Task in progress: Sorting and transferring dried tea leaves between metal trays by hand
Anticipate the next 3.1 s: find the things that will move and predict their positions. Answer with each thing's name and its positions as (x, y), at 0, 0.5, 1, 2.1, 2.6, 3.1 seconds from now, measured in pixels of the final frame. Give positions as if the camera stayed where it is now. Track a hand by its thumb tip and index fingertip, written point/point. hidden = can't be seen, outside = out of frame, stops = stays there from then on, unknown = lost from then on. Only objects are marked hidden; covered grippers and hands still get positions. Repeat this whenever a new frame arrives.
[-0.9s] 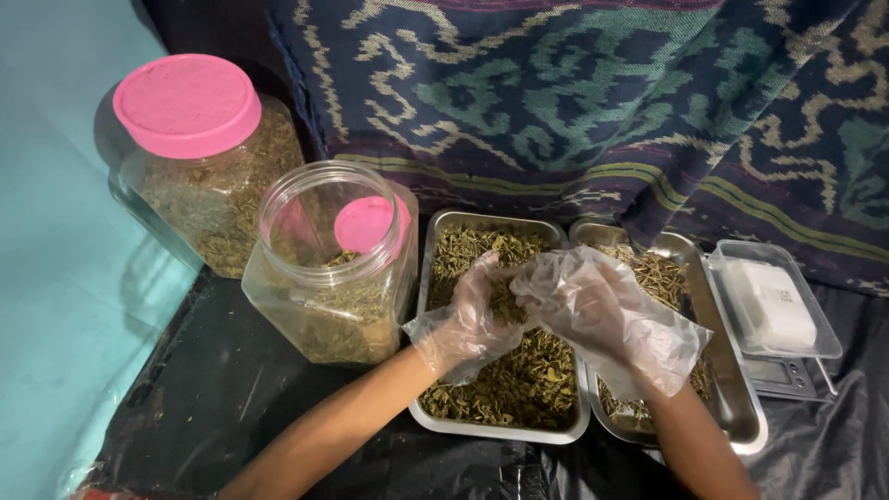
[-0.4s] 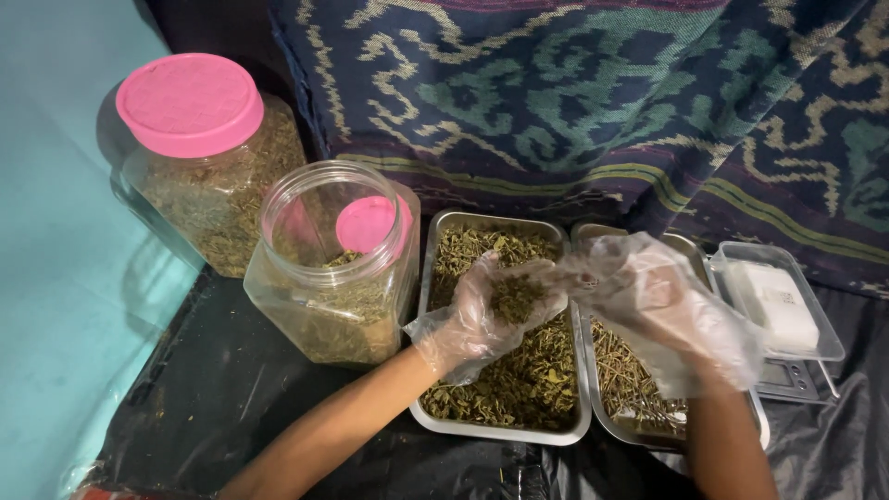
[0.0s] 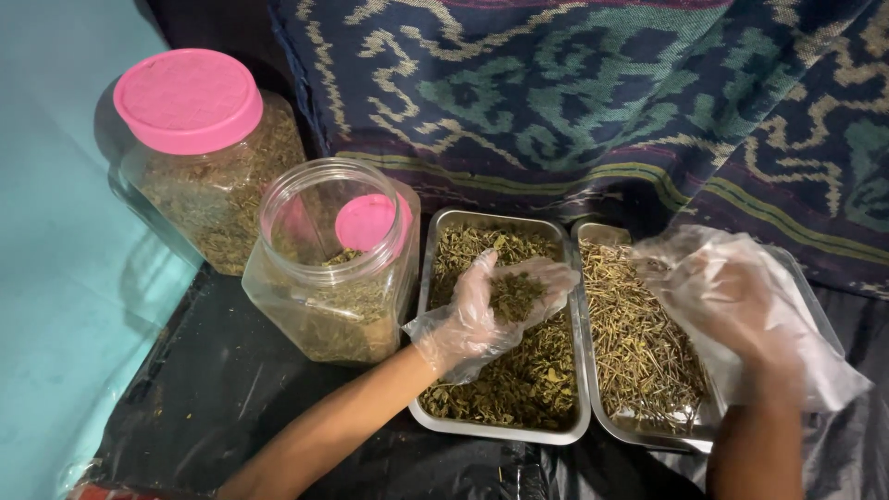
left hand: (493, 246)/(554, 261) (501, 244)/(531, 264) (510, 259)/(541, 263) (502, 252)/(527, 272) (509, 261)/(523, 272) (502, 255)/(544, 264)
right hand: (700, 254)/(684, 231) (546, 308)/(551, 287) (617, 257)/(611, 258) (567, 288)/(566, 278) (531, 312)/(541, 268) (542, 322)/(546, 277)

